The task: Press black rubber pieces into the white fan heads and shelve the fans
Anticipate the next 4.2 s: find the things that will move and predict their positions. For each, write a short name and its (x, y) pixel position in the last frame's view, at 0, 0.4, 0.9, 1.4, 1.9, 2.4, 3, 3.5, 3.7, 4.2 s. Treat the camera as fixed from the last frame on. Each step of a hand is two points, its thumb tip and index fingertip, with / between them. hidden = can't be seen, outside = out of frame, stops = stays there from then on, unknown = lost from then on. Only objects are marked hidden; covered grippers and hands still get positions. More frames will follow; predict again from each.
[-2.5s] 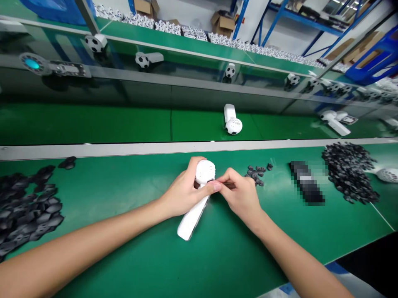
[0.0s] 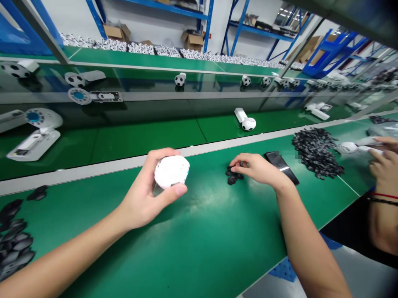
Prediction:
white handheld fan: (171, 172) (178, 174) (178, 174) (179, 173) (180, 174) (175, 171) (179, 166) (182, 164) (186, 170) (185, 170)
black rubber piece: hidden (227, 167) (193, 191) (193, 190) hidden hidden hidden hidden hidden hidden
black rubber piece: hidden hidden hidden hidden hidden (226, 174) (194, 192) hidden hidden hidden
left hand: (185, 185)/(178, 156) (190, 190)/(179, 159) (194, 191)/(184, 166) (199, 198)/(186, 167) (195, 195)/(187, 171) (188, 184)/(181, 166) (195, 203)/(197, 178) (200, 203)/(197, 186) (195, 199)/(198, 188) (195, 194)/(186, 158)
right hand: (233, 168)/(231, 168) (229, 166)/(227, 169) (193, 198)/(199, 195) (189, 195)/(199, 198) (196, 192)/(199, 196) (226, 171)/(234, 178) (193, 196)/(195, 197) (190, 198)/(195, 201) (216, 175)/(214, 177) (232, 171)/(232, 173)

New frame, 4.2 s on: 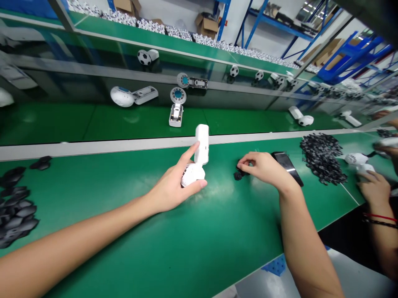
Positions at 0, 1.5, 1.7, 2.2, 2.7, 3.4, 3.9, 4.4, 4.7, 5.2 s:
white handheld fan: (198, 157) (210, 159) (211, 161) (217, 181) (199, 159) (179, 100) stops
white handheld fan: (134, 96) (134, 96) (134, 96) (134, 96) (134, 96) (204, 93) (195, 143) (201, 201) (187, 185) (188, 186)
left hand: (205, 182)/(198, 146) (210, 185)/(205, 165) (209, 186)/(205, 166) (206, 193)/(206, 173) (186, 157)/(199, 177) (201, 174)/(201, 180) (194, 166)/(186, 133) (211, 237)/(214, 214) (207, 191)/(206, 180) (207, 191)/(206, 181)
right hand: (239, 166)/(238, 167) (198, 183)/(203, 180) (199, 182)/(201, 180) (202, 190)/(210, 188) (217, 153)/(211, 129) (183, 100)/(188, 92) (207, 115)/(202, 123) (262, 146)/(238, 149) (243, 162)/(238, 160) (239, 162)/(234, 159)

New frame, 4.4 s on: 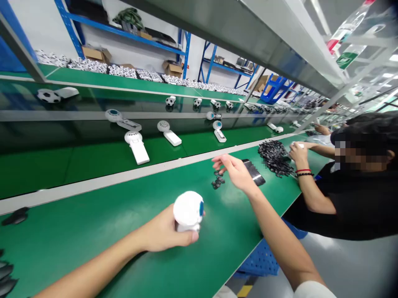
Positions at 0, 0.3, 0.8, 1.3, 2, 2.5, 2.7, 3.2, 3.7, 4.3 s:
white handheld fan: (188, 213) (175, 202) (175, 203) (173, 204) (171, 200) (167, 197) (168, 196) (169, 197) (172, 201) (176, 197)
black rubber piece: hidden hidden hidden (204, 169) (199, 165) (182, 185) (183, 185) (182, 189) (181, 193) (181, 199)
left hand: (200, 237)/(201, 221) (191, 201)/(190, 195) (191, 202)/(191, 196) (190, 203)/(186, 201) (184, 188)/(182, 187) (176, 176)/(177, 174) (187, 186)/(179, 176) (183, 180)/(181, 178) (188, 202)/(185, 182) (184, 206)/(183, 183)
right hand: (224, 159)/(211, 165) (219, 174)/(215, 173) (216, 175)/(212, 173) (207, 169)/(205, 170) (197, 165)/(198, 167) (183, 188)/(185, 189) (183, 187)/(185, 188) (183, 188)/(180, 169) (185, 188)/(177, 174) (186, 198)/(181, 175)

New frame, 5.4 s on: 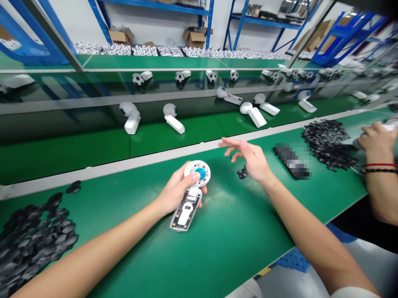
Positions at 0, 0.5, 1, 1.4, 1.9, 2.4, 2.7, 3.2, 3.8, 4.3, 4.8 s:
white handheld fan: (191, 195) (191, 185) (187, 180) (196, 174) (199, 176) (201, 181) (200, 171) (197, 168) (195, 165) (195, 168) (190, 167)
black rubber piece: hidden (233, 159) (212, 174) (210, 179) hidden hidden hidden hidden hidden hidden hidden
black rubber piece: hidden hidden hidden hidden hidden hidden (244, 155) (223, 168) (206, 181) hidden hidden
left hand: (201, 174)/(201, 173) (190, 163)/(195, 159) (191, 163)/(190, 150) (210, 188)/(203, 156) (214, 193)/(206, 159) (214, 192)/(203, 167) (210, 187)/(203, 158) (210, 185)/(199, 159) (211, 192)/(199, 160) (209, 186)/(201, 166) (202, 181)/(194, 164)
right hand: (239, 144)/(221, 142) (233, 159)/(233, 158) (215, 181)/(211, 175) (207, 186)/(211, 183) (206, 186)/(208, 157) (232, 154)/(225, 151) (244, 157)/(245, 154) (222, 167)/(223, 168) (203, 185)/(210, 185) (211, 184)/(210, 187) (253, 161)/(251, 159)

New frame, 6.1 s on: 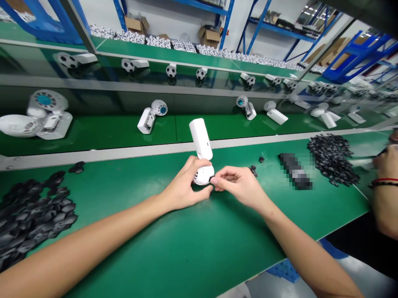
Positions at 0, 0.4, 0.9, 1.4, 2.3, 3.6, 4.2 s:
white handheld fan: (201, 152) (204, 152) (215, 153) (227, 156) (213, 160) (202, 177) (189, 111)
black rubber piece: hidden hidden hidden (245, 176) (212, 180) hidden hidden
left hand: (210, 187)/(211, 166) (219, 189)/(215, 171) (219, 191)/(216, 173) (212, 181)/(214, 165) (212, 187)/(214, 167) (206, 165)/(207, 185) (208, 170)/(208, 162)
right hand: (212, 182)/(214, 183) (209, 183)/(216, 189) (210, 185)/(215, 190) (244, 175)/(247, 174) (212, 185)/(215, 183) (225, 169)/(222, 146) (194, 126)/(197, 118)

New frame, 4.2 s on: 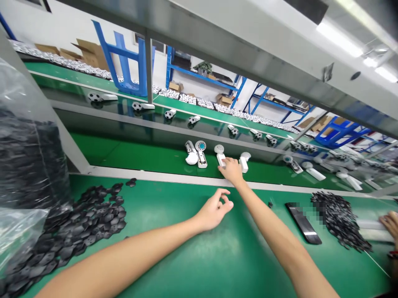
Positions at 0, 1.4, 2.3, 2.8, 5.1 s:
white handheld fan: (221, 156) (263, 166) stops
white handheld fan: (201, 154) (236, 202) (231, 202) (226, 205) hidden
black rubber piece: hidden (272, 204) (268, 197) (230, 203) (232, 201)
left hand: (233, 202)/(231, 196) (226, 190)/(230, 206) (226, 187)/(224, 196) (229, 191)/(224, 186) unknown
right hand: (218, 166)/(220, 159) (272, 205)/(269, 206) (266, 192)/(264, 195) (232, 205)/(228, 208) (233, 205)/(230, 202)

